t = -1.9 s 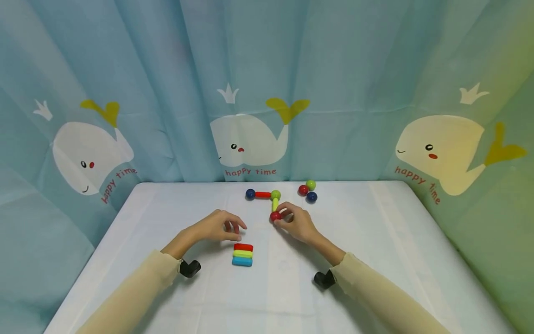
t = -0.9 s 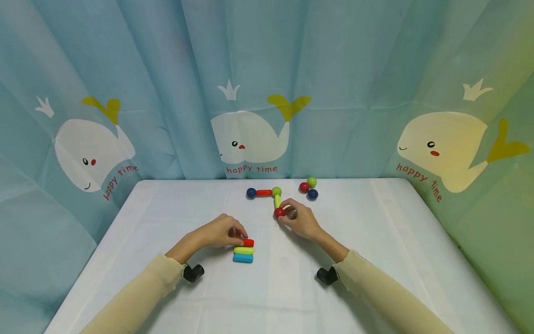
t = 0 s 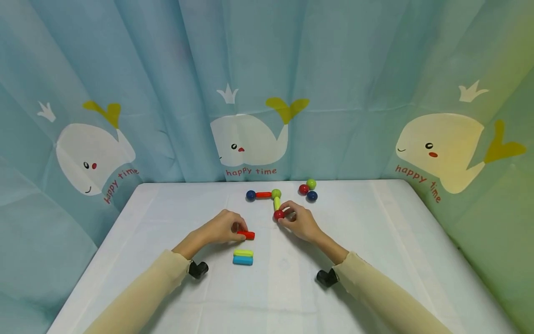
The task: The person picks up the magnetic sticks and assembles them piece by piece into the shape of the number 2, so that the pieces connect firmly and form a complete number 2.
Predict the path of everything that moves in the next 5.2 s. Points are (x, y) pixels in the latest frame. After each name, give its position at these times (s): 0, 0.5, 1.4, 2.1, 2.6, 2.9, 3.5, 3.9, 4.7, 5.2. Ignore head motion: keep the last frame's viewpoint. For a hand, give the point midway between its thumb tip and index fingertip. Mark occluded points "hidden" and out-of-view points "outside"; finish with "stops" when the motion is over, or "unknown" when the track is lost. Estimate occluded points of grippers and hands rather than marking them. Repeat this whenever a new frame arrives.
red magnetic stick: (246, 235) (256, 215) (264, 214) stops
left hand: (257, 236) (267, 218) (275, 217) (276, 218) (276, 218) (276, 219) (276, 219) (276, 219) (292, 183) (305, 183)

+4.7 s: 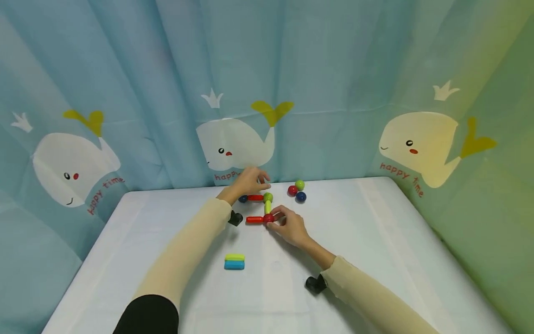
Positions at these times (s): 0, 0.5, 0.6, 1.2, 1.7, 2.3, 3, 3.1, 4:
red magnetic ball: (292, 190) (292, 190) (292, 190) (293, 190) (290, 190) (285, 185) (256, 186) (251, 189) (238, 219)
left hand: (280, 185) (294, 184) (297, 185) (305, 190) (302, 193) (296, 187) (270, 188) (263, 192) (249, 219)

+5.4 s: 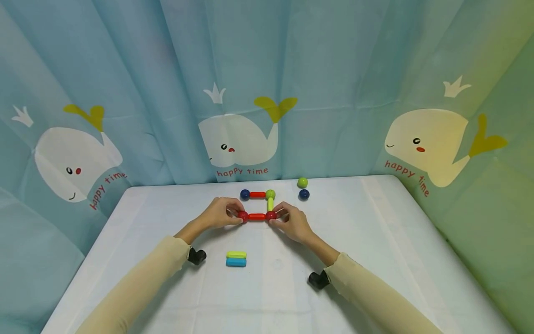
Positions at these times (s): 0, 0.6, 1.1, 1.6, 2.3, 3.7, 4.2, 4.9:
yellow-green magnetic stick: (236, 254) (236, 254) (236, 254) (236, 254) (236, 254) (235, 255) (241, 254) (250, 246)
right hand: (282, 218) (282, 218) (282, 217) (282, 217) (283, 218) (244, 254) (251, 256) (259, 246)

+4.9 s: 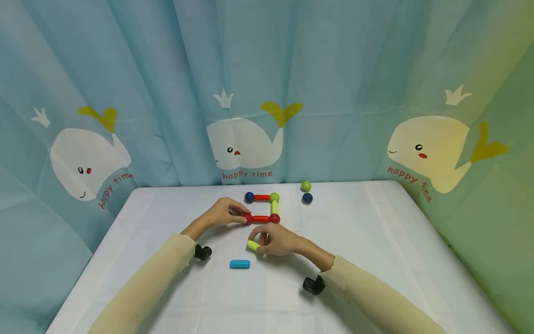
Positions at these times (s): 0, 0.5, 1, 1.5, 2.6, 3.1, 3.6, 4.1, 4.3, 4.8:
yellow-green magnetic stick: (255, 247) (260, 236) (256, 233) (252, 229) (246, 231) stops
right hand: (263, 247) (269, 236) (266, 233) (261, 229) (257, 230) (257, 230) (259, 233) (270, 229) (283, 221) (310, 205)

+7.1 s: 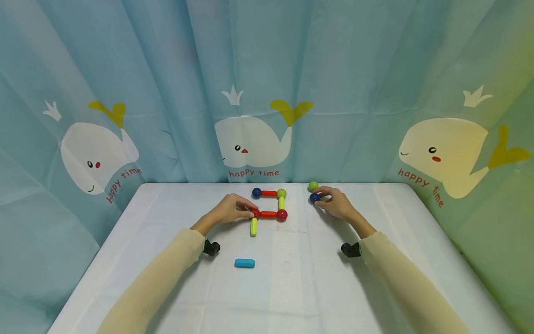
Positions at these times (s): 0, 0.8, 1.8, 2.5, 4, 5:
dark blue magnetic ball: (314, 199) (314, 201) (310, 212) (283, 232) (254, 239) (250, 240)
right hand: (326, 198) (325, 199) (320, 212) (294, 232) (264, 237) (261, 238)

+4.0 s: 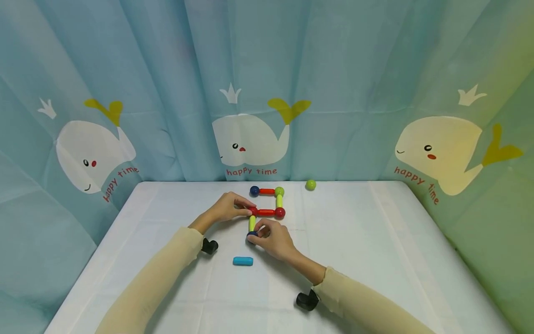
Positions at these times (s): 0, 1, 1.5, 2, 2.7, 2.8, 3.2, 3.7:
right hand: (262, 235) (259, 236) (262, 243) (257, 257) (253, 262) (253, 262) (254, 262) (263, 257)

